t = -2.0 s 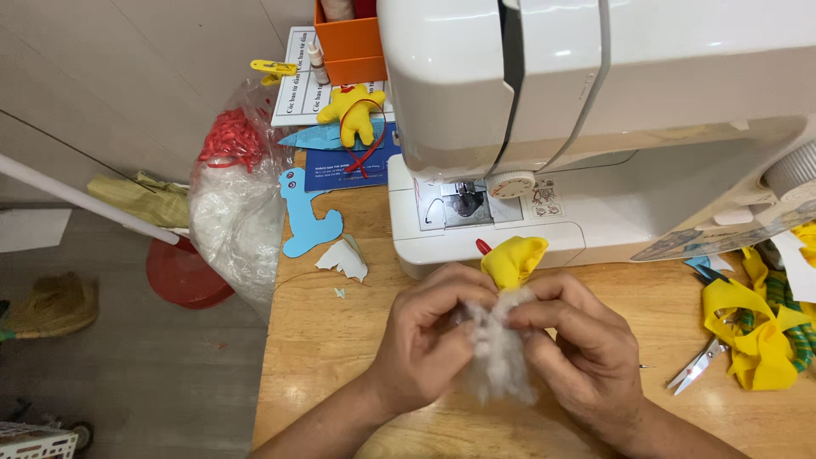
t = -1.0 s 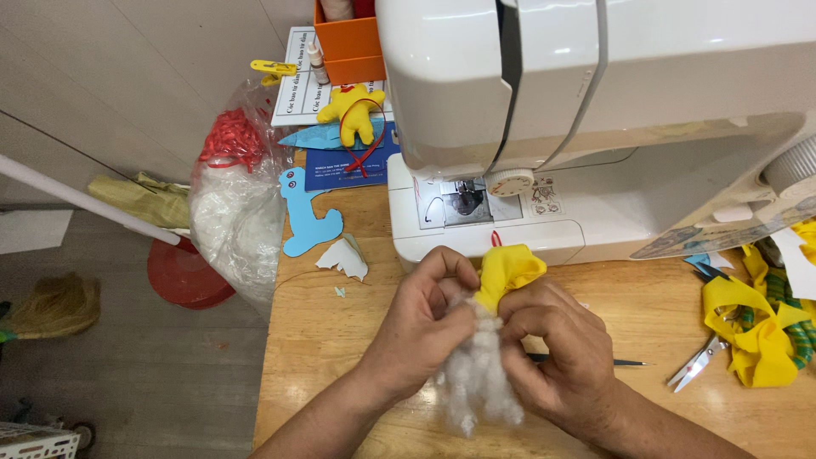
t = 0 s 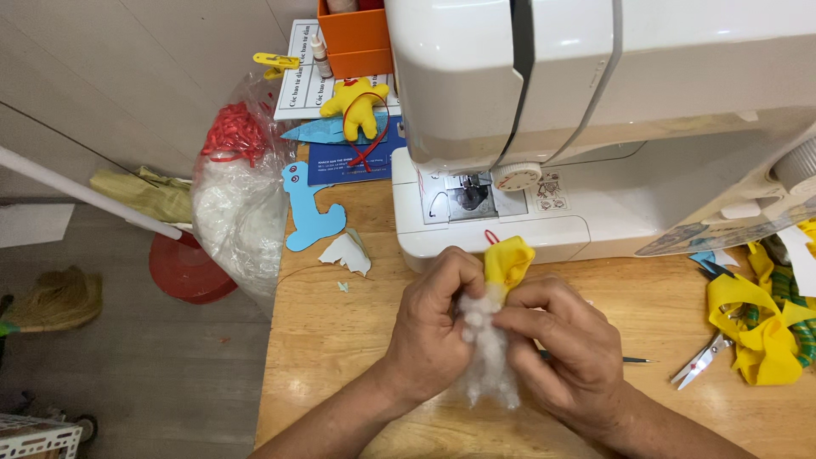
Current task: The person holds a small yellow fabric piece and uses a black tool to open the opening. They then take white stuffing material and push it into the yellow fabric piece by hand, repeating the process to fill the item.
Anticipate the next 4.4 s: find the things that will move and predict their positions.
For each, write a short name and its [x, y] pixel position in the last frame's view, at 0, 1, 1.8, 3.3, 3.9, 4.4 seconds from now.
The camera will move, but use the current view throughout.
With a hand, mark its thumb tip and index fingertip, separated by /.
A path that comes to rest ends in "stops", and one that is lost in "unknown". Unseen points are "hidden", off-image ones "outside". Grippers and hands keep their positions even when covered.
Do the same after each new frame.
yellow fabric toy shell with red ribbon: [506, 265] [504, 274] [508, 257] [507, 249] [541, 239] [531, 245]
tuft of white stuffing: [487, 347] [479, 341] [507, 350] [489, 331] [508, 303] [501, 316]
left hand: [482, 308]/[471, 304] [473, 305]/[458, 293] [499, 301]/[479, 291] [490, 294]/[475, 286] [484, 292]/[501, 274] [492, 297]/[488, 277]
right hand: [514, 323]/[492, 319] [502, 322]/[493, 319] [526, 323]/[531, 305] [511, 318]/[526, 319] [532, 304]/[552, 305] [525, 310]/[544, 307]

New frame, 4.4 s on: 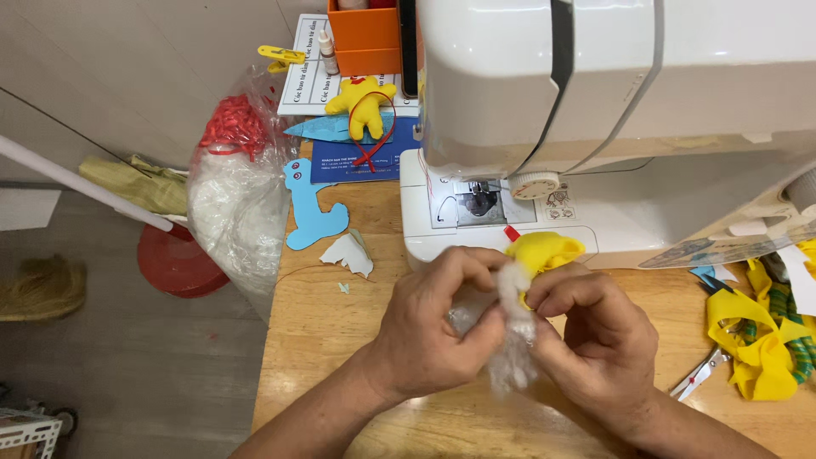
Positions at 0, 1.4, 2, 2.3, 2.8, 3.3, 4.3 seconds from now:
yellow fabric toy shell with red ribbon: [542, 255] [547, 257] [530, 256] [517, 269] [547, 254] [512, 264] [518, 273]
tuft of white stuffing: [510, 326] [526, 341] [513, 325] [492, 334] [523, 315] [507, 326] [488, 336]
left hand: [501, 307]/[499, 287] [497, 309]/[515, 297] [507, 299]/[513, 294] [511, 311]/[487, 294] [512, 307]/[524, 293] [485, 300]/[492, 307] [489, 298]/[473, 277]
right hand: [532, 321]/[552, 318] [547, 324]/[571, 323] [532, 321]/[556, 317] [516, 338]/[531, 336] [543, 320]/[570, 314] [523, 328]/[546, 324] [513, 337]/[534, 342]

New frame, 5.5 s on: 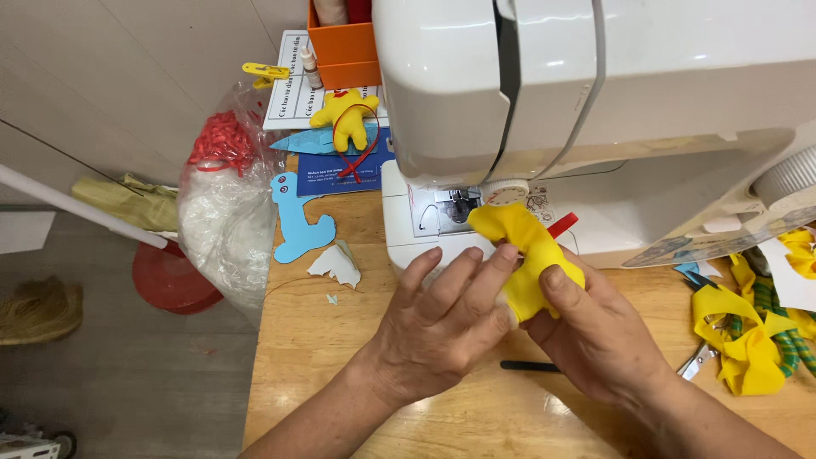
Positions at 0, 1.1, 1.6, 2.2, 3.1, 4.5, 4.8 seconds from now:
tuft of white stuffing: [506, 310] [486, 308] [492, 307] [473, 293] [508, 300] [499, 313] [511, 328]
left hand: [498, 301]/[499, 309] [502, 332]/[504, 316] [488, 327]/[498, 321] [476, 303]/[504, 288] [508, 323]/[498, 320] [524, 333]/[502, 321] [501, 324]/[496, 320]
right hand: [554, 272]/[504, 247] [547, 275]/[492, 272] [549, 269]/[496, 255] [520, 294]/[481, 283] [532, 285]/[498, 248] [525, 310]/[493, 292] [537, 276]/[505, 260]

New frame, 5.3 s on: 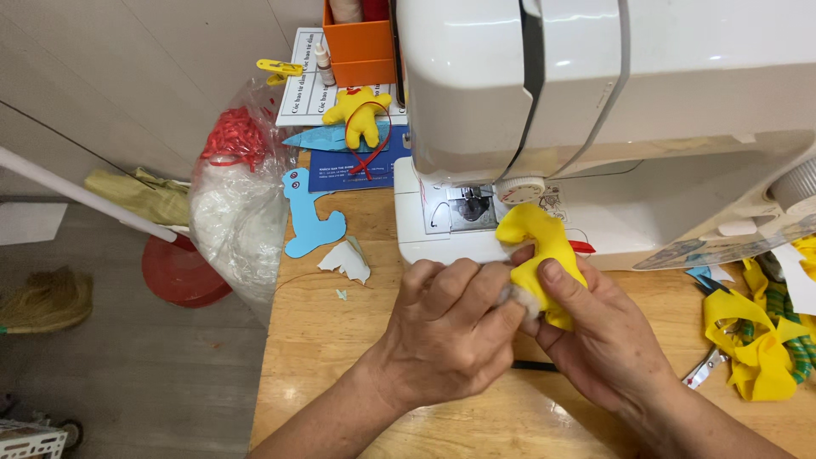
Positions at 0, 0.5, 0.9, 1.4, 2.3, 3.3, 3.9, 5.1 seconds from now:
yellow fabric toy shell with red ribbon: [546, 259] [530, 264] [545, 270] [542, 268] [543, 268] [562, 274] [537, 268] [543, 290]
tuft of white stuffing: [525, 305] [499, 280] [508, 302] [514, 303] hidden hidden hidden hidden
left hand: [503, 315]/[502, 313] [509, 307]/[502, 307] [508, 308]/[495, 282] [521, 307]/[524, 310] [537, 337]/[534, 321] [493, 349]/[542, 295] [512, 309]/[498, 304] [511, 360]/[543, 311]
right hand: [550, 267]/[516, 258] [514, 306]/[481, 295] [556, 264]/[518, 275] [559, 260]/[516, 285] [577, 274]/[519, 265] [527, 320]/[521, 363] [550, 316]/[516, 259] [522, 306]/[488, 318]

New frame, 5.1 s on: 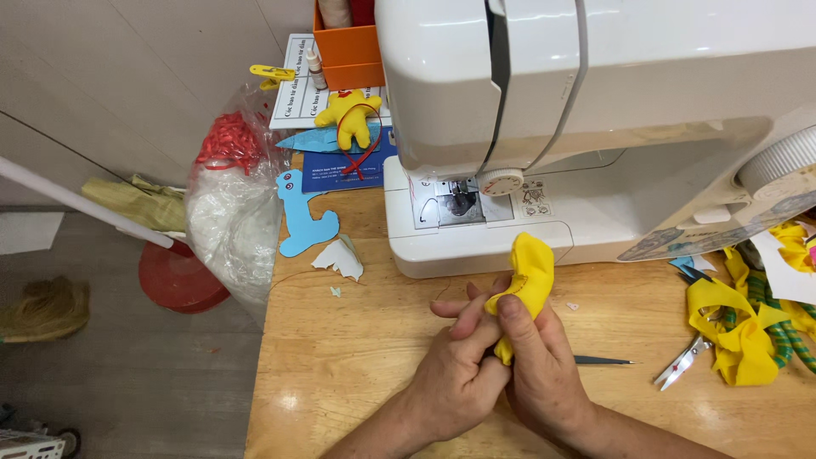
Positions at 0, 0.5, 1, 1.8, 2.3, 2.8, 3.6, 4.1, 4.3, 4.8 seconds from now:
yellow fabric toy shell with red ribbon: [527, 284] [513, 283] [508, 286] [487, 294] [484, 289] [496, 297] [508, 294] [499, 293] [509, 306] [514, 297]
left hand: [497, 353]/[528, 305] [477, 309]/[501, 334] [484, 308]/[505, 335] [442, 291]/[452, 394] [457, 293]/[485, 334] [470, 308]/[505, 315] [490, 315]/[529, 319] [492, 304]/[484, 343] [487, 319]/[526, 340] [509, 305]/[505, 322]
right hand: [504, 300]/[473, 312] [496, 304]/[472, 280] [497, 318]/[497, 339] [494, 321]/[501, 340] [494, 312]/[500, 315] [506, 321]/[507, 320] [510, 318]/[505, 326] [502, 317]/[500, 308] [506, 329]/[503, 320] [530, 269]/[497, 261]

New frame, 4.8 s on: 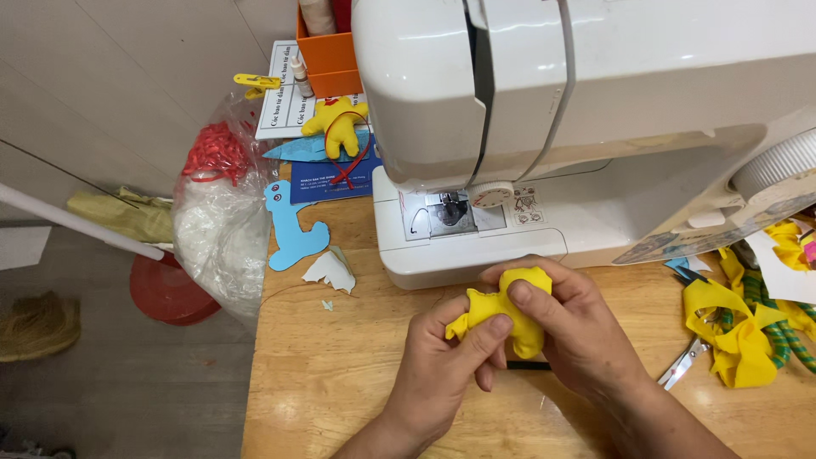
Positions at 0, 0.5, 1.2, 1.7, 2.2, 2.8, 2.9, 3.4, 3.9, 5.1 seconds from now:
yellow fabric toy shell with red ribbon: [507, 310] [504, 301] [509, 317] [499, 318] [496, 320] [488, 319] [490, 320] [489, 326] [510, 345] [517, 331]
left hand: [502, 319]/[499, 335] [440, 289]/[462, 299] [486, 329]/[504, 327] [486, 323]/[493, 316] [520, 345]/[499, 342] [479, 313]/[465, 321] [481, 316]/[478, 324] [500, 331]/[480, 345] [526, 358]/[502, 373] [531, 348]/[519, 355]
right hand: [523, 281]/[489, 273] [533, 275]/[511, 275] [492, 310]/[489, 302] [495, 295]/[494, 292] [494, 301]/[496, 307] [502, 303]/[490, 291] [503, 297]/[492, 290] [506, 288]/[487, 296] [510, 286]/[506, 304] [535, 267]/[508, 280]

